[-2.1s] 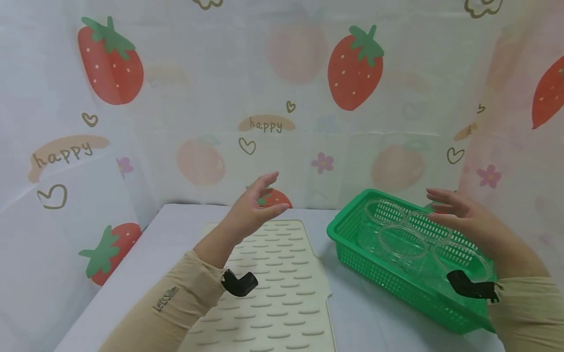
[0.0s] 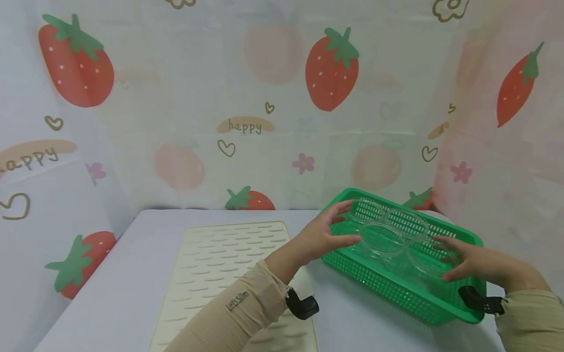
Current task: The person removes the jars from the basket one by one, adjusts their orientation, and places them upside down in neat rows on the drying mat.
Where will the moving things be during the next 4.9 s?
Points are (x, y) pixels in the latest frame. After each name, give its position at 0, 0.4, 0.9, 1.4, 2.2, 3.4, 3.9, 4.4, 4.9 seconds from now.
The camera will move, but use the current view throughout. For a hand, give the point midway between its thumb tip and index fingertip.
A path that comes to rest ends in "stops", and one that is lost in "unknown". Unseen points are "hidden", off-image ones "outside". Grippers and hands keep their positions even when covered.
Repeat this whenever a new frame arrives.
clear plastic jar: (427, 267) (422, 266) (413, 266) (404, 262) (412, 255) (406, 222) (368, 208) (331, 210) (289, 211)
left hand: (350, 215) (347, 216) (344, 218) (338, 217) (333, 218) (322, 212) (302, 208) (278, 211) (263, 214)
right hand: (421, 250) (417, 248) (409, 250) (400, 248) (407, 237) (410, 204) (377, 195) (347, 197) (322, 202)

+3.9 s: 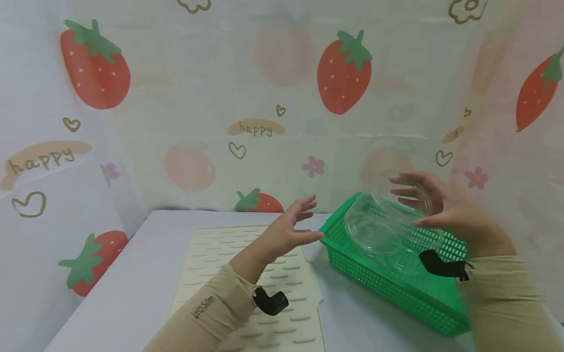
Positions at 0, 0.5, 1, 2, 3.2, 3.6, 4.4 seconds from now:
clear plastic jar: (388, 213) (352, 213) (314, 213) (298, 210) (292, 218) (290, 226) (287, 234)
left hand: (314, 212) (289, 214) (275, 217) (269, 213) (258, 214) (261, 218) (268, 224)
right hand: (392, 199) (361, 201) (336, 206) (320, 204) (326, 193) (295, 210) (285, 229)

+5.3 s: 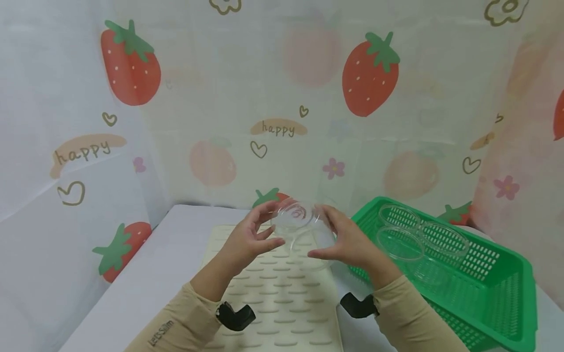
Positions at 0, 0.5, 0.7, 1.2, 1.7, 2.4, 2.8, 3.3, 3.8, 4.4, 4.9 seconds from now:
clear plastic jar: (301, 228) (292, 218) (282, 215) (259, 213) (248, 223) (240, 237) stops
left hand: (278, 218) (262, 208) (255, 205) (240, 200) (237, 201) (237, 202) (237, 203) (238, 203) (240, 204) (247, 206) (261, 207)
right hand: (304, 225) (294, 211) (283, 209) (260, 207) (248, 215) (244, 226) (244, 227) (248, 224) (259, 210) (267, 203) (292, 199)

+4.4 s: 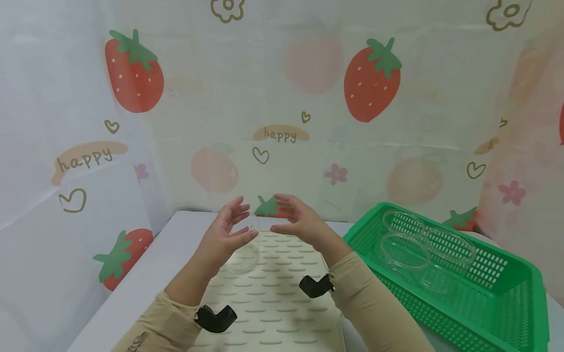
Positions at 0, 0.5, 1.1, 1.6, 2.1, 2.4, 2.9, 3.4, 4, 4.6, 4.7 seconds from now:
left hand: (249, 212) (263, 213) (279, 215) (294, 221) (301, 224) (305, 227) (309, 229) (322, 237) (342, 246) stops
right hand: (269, 209) (294, 204) (335, 201) (368, 205) (407, 208) (427, 213) (444, 221) (447, 230) (440, 237) stops

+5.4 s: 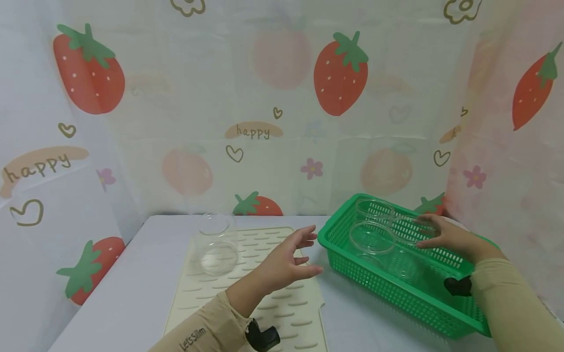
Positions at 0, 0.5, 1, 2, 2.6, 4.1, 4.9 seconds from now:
clear plastic jar: (410, 246) (409, 247) (411, 247) (424, 222) (422, 200) (318, 209) (297, 221)
left hand: (314, 241) (313, 241) (313, 242) (311, 241) (307, 241) (278, 228) (272, 226)
right hand: (403, 226) (401, 227) (403, 227) (422, 205) (420, 189) (333, 201) (318, 211)

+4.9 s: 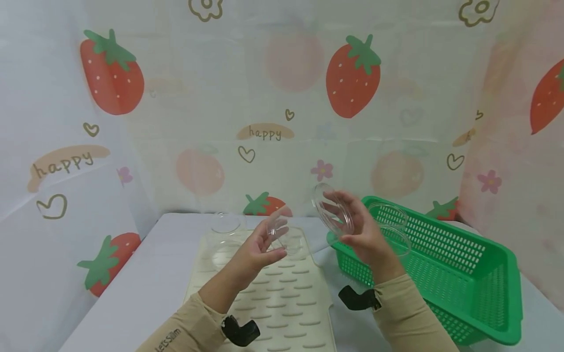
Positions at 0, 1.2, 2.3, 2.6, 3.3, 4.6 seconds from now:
clear plastic jar: (308, 221) (300, 223) (293, 227) (294, 236) (294, 243) (292, 251)
left hand: (283, 225) (272, 223) (264, 222) (269, 226) (276, 231) (276, 235)
right hand: (329, 211) (323, 217) (331, 202) (315, 207) (295, 233) (293, 243)

